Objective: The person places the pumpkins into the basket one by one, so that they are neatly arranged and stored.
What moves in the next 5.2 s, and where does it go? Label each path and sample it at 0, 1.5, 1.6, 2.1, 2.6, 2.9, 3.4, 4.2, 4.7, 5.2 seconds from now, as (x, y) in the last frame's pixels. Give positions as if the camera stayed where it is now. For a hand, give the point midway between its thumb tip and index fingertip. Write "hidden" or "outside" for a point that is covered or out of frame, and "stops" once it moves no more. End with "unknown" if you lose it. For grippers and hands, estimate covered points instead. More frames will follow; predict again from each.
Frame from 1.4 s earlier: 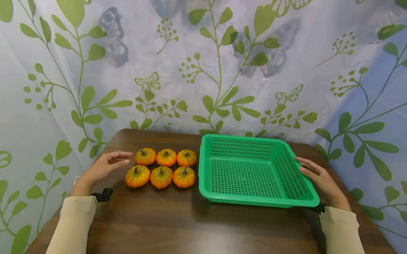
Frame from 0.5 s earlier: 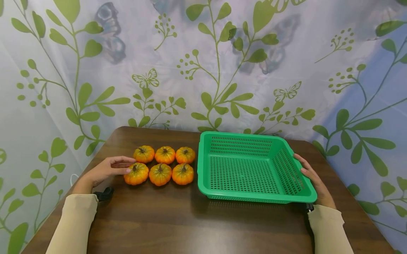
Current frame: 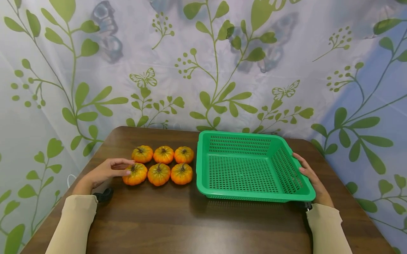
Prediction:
small orange pumpkin: (135, 174) (134, 176) (133, 176) (130, 172) (131, 168) (133, 166) (133, 160) (142, 156) (149, 153) (158, 146)
left hand: (135, 169) (136, 172) (135, 173) (131, 169) (132, 165) (135, 161) (136, 155) (143, 155) (149, 150) (159, 143)

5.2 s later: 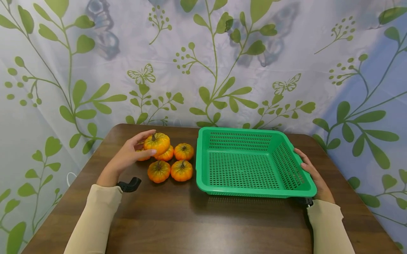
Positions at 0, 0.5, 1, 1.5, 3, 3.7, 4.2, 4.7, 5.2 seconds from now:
small orange pumpkin: (157, 144) (169, 140) (181, 138) (196, 135) (244, 136) (259, 145) (271, 153) (276, 162) (278, 171)
left hand: (158, 140) (170, 136) (182, 134) (197, 131) (246, 132) (263, 143) (276, 149) (280, 159) (282, 169)

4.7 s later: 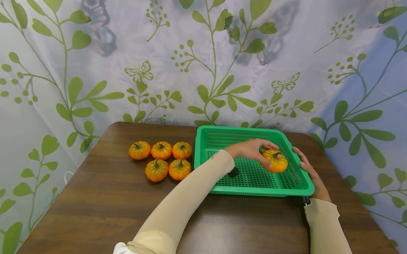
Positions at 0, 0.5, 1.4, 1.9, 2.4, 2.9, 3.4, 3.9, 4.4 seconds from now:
small orange pumpkin: (275, 162) (276, 171) (274, 180) stops
left hand: (279, 158) (280, 168) (279, 178) (281, 176) (284, 168) (283, 159) (276, 151) (264, 147) (239, 143)

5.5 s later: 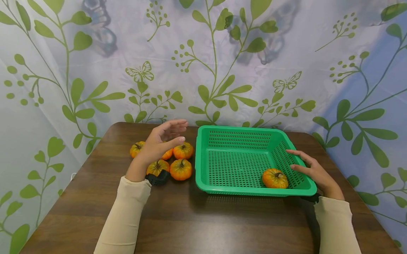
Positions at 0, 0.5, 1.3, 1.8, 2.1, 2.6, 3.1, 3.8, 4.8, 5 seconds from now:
left hand: (188, 131) (175, 126) (158, 121) (148, 123) (142, 126) (136, 134) (137, 141) (141, 147) stops

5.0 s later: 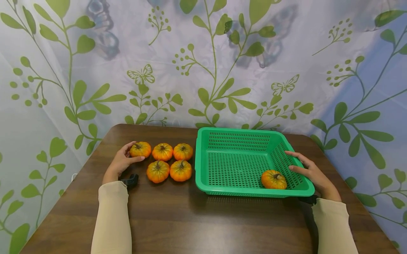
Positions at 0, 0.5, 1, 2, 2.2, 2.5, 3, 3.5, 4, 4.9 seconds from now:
small orange pumpkin: (141, 150) (140, 149) (138, 146) (140, 139) (140, 138) (144, 136) (148, 134) (153, 134) (158, 134) (165, 135)
left hand: (141, 149) (141, 148) (139, 145) (141, 138) (142, 136) (144, 134) (148, 132) (153, 131) (158, 131) (166, 132)

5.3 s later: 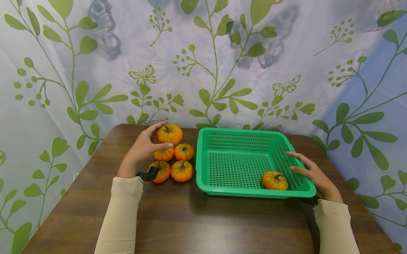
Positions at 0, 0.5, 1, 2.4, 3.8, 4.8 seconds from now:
small orange pumpkin: (170, 135) (175, 136) (180, 137) (213, 143) (249, 149) (258, 166)
left hand: (170, 133) (176, 134) (181, 135) (215, 142) (253, 148) (262, 165)

